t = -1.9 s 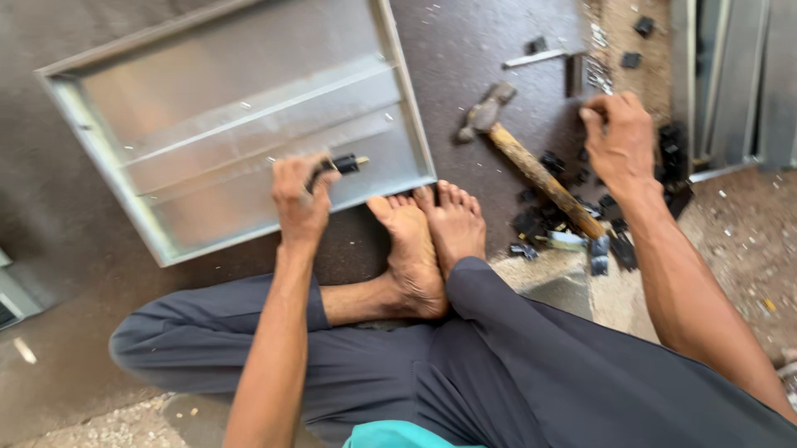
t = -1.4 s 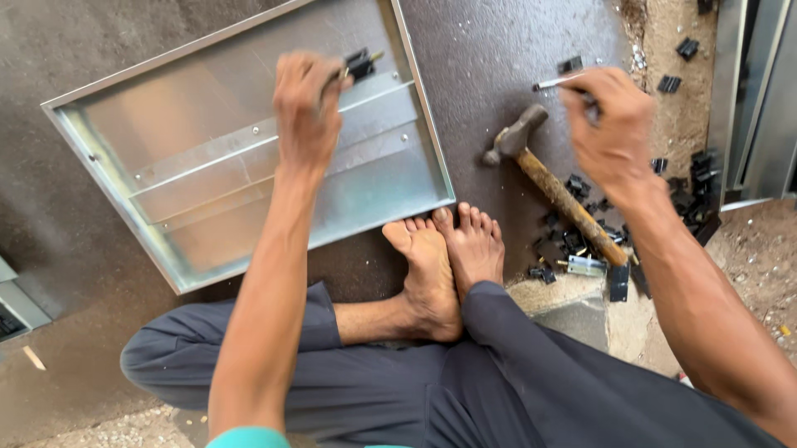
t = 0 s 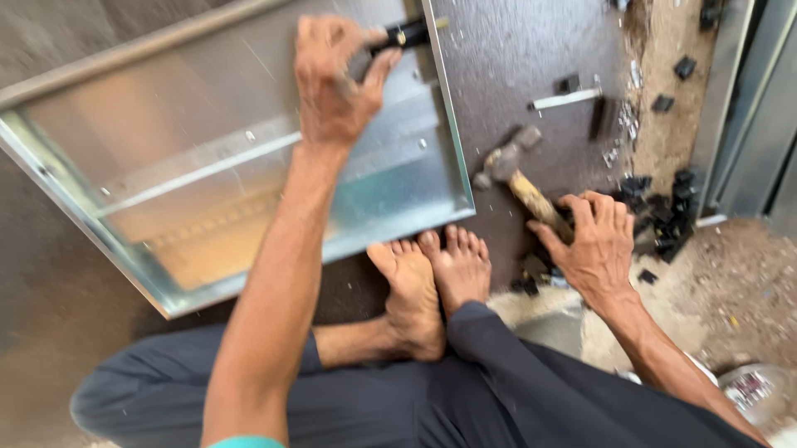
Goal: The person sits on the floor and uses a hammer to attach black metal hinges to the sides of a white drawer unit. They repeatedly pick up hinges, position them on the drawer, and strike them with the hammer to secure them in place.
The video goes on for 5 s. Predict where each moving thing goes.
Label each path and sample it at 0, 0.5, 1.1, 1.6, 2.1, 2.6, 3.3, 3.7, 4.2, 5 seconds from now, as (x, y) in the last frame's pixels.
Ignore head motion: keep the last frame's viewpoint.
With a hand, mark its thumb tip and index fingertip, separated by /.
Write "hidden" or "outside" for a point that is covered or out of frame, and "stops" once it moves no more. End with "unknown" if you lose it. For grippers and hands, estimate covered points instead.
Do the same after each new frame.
wooden-handled ball-peen hammer: (533, 199) (492, 104) (482, 73) (662, 171) (573, 108) (565, 98) (551, 238) (551, 179) (632, 119) (535, 212)
black hinge with brass pin: (408, 34) (391, 58) (395, 53) (410, 77) stops
thin steel punch: (565, 98) (565, 98) (565, 98) (575, 95) (418, 19) (436, 46) (544, 134) (600, 180) stops
thick cylindrical steel punch: (604, 118) (604, 118) (604, 118) (604, 118) (604, 118) (604, 118) (491, 51) outside (417, 8) (531, 107)
left hand: (392, 58)/(377, 40) (388, 58)/(371, 58) (378, 55)/(368, 51) (531, 109)/(549, 78) (414, 28)/outside (422, 41)/(431, 20) (592, 106)/(585, 103) (404, 10)/outside (401, 23)/outside (380, 95)/(367, 57)
right hand: (534, 224)/(566, 197) (508, 177)/(512, 184) (500, 145)/(505, 170) (635, 233)/(612, 250) (595, 206)/(575, 226) (564, 199)/(565, 217) (564, 282)/(558, 303) (563, 234)/(561, 262) (557, 173)/(551, 192) (546, 243)/(558, 245)

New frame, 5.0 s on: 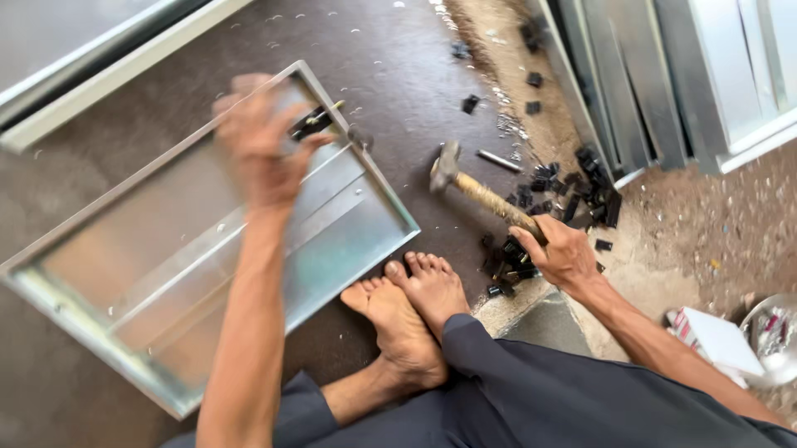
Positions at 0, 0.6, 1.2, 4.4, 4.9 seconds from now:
shallow sheet-metal drawer panel: (218, 236) (271, 218) (214, 258) (220, 203) (220, 203)
wooden-handled ball-peen hammer: (488, 199) (504, 183) (504, 183) (403, 114) (400, 123)
left hand: (330, 144)/(312, 119) (334, 119)/(320, 109) (285, 230)/(265, 231) unknown
right hand: (517, 227)/(531, 227) (546, 103)/(550, 102) (372, 134)/(366, 130) (448, 163)/(462, 182) (433, 161)/(451, 182)

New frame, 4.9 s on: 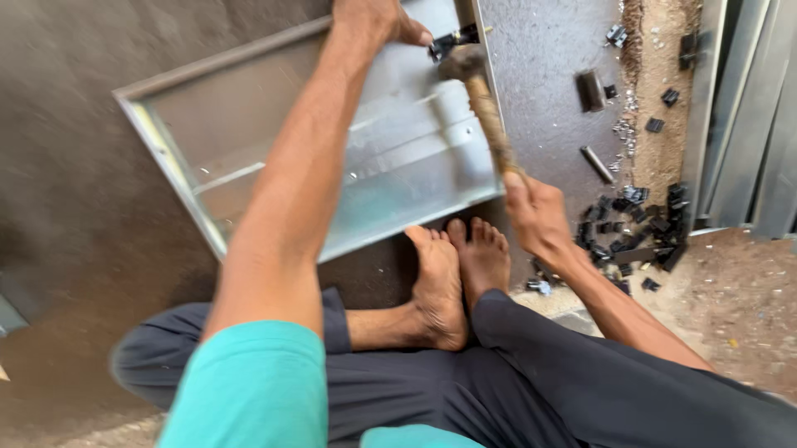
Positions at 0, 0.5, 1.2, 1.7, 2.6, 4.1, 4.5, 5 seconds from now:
shallow sheet-metal drawer panel: (318, 131) (318, 131) (336, 174) (267, 191) (321, 125) stops
wooden-handled ball-peen hammer: (492, 124) (522, 177) (554, 223) (554, 223) (554, 223) (554, 223) (554, 223) (555, 206)
black hinge with brass pin: hidden hidden hidden hidden (581, 282) (454, 138) (474, 128) (472, 130)
small dark steel block: hidden hidden hidden hidden (594, 307) (473, 162) (498, 150) hidden
right hand: (514, 171)/(516, 196) (537, 228)/(537, 246) (505, 267)/(513, 247) (431, 234)/(431, 212) (593, 287)/(600, 275) (459, 152)/(471, 146) (482, 143)/(491, 136) (579, 248)/(596, 247)

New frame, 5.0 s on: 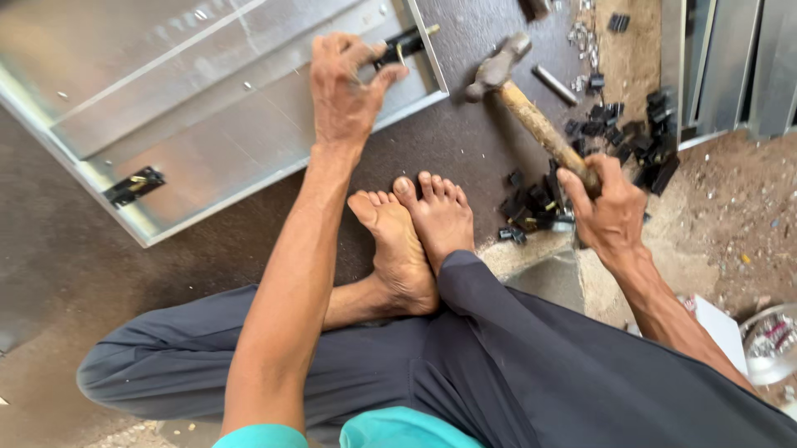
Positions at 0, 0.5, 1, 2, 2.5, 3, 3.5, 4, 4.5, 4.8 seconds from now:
wooden-handled ball-peen hammer: (536, 124) (454, 81) (520, 113) (539, 174) (587, 106) (527, 118) (569, 170) (536, 133) (506, 93) (707, 153)
thin steel punch: (555, 85) (555, 85) (555, 85) (387, 13) (411, 25) (370, 9) (526, 194) stops
thick cylindrical steel punch: (533, 7) (533, 7) (533, 7) (533, 7) (533, 7) (533, 7) outside (416, 15) (416, 24) (424, 25)
left hand: (405, 65)/(382, 52) (393, 61)/(379, 61) (388, 64)/(378, 56) (399, 17)/outside (404, 40)/(409, 11) (402, 33)/(402, 18) outside (406, 34)/outside (413, 34)/outside (411, 39)/(420, 5)
right hand: (562, 174)/(583, 170) (485, 135)/(497, 159) (531, 171)/(531, 195) (557, 229)/(564, 245) (570, 165)/(561, 180) (543, 174)/(553, 191) (578, 214)/(575, 234) (560, 188)/(557, 218) (533, 161)/(538, 180) (621, 188)/(586, 166)

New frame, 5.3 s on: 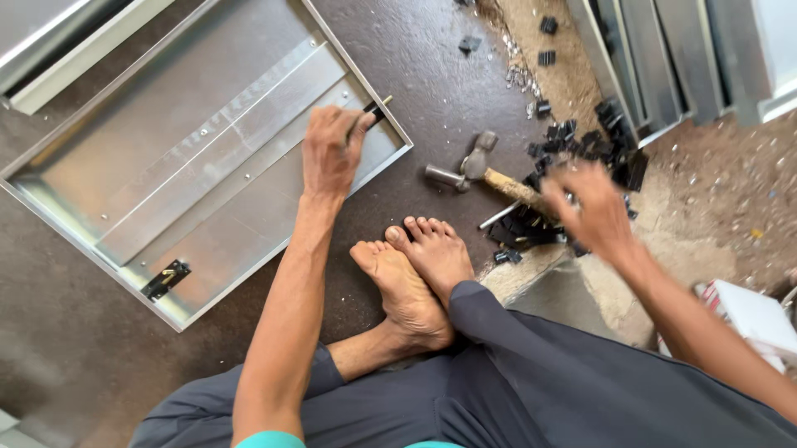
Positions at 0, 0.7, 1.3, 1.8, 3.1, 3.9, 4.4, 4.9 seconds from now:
shallow sheet-metal drawer panel: (212, 152) (201, 165) (204, 174) (204, 176) (200, 171) (200, 171) (200, 171) (218, 139)
wooden-handled ball-peen hammer: (513, 189) (513, 189) (513, 189) (499, 183) (424, 158) (425, 145) (465, 181) (496, 185)
thick cylindrical steel punch: (445, 178) (445, 178) (471, 195) (523, 234) stops
left hand: (377, 122)/(365, 111) (344, 190)/(320, 190) (336, 190)/(317, 184) (338, 189)/(323, 187) (342, 169)/(324, 162) (333, 81)/(308, 75) (339, 101)/(309, 90) (370, 86)/(326, 77)
right hand: (548, 187)/(555, 181) (491, 114)/(492, 117) (446, 215)/(449, 187) (526, 227)/(532, 212) (455, 206)/(469, 222) (468, 198)/(473, 212) (495, 224)/(501, 224) (387, 198)/(385, 185)

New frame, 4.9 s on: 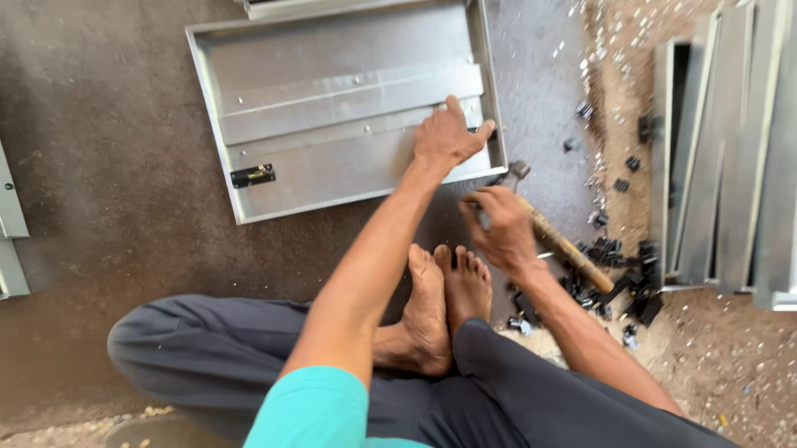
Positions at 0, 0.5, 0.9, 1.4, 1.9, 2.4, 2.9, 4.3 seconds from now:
shallow sheet-metal drawer panel: (349, 109) (350, 147) (81, 174) outside outside outside hidden hidden
shallow sheet-metal drawer panel: hidden outside outside outside outside outside (331, 140) (315, 179)
small dark steel block: (481, 217) (452, 229) hidden hidden hidden hidden hidden hidden
left hand: (479, 127)/(446, 107) (380, 232)/(386, 244) (163, 282)/(155, 288) outside outside (293, 113)/(282, 71) (357, 251)/(349, 242) (379, 244)/(376, 226)
right hand: (467, 211)/(470, 200) (447, 239)/(444, 216) (347, 261)/(331, 243) outside outside (400, 50)/(376, 34) (523, 263)/(522, 253) (573, 231)/(579, 223)

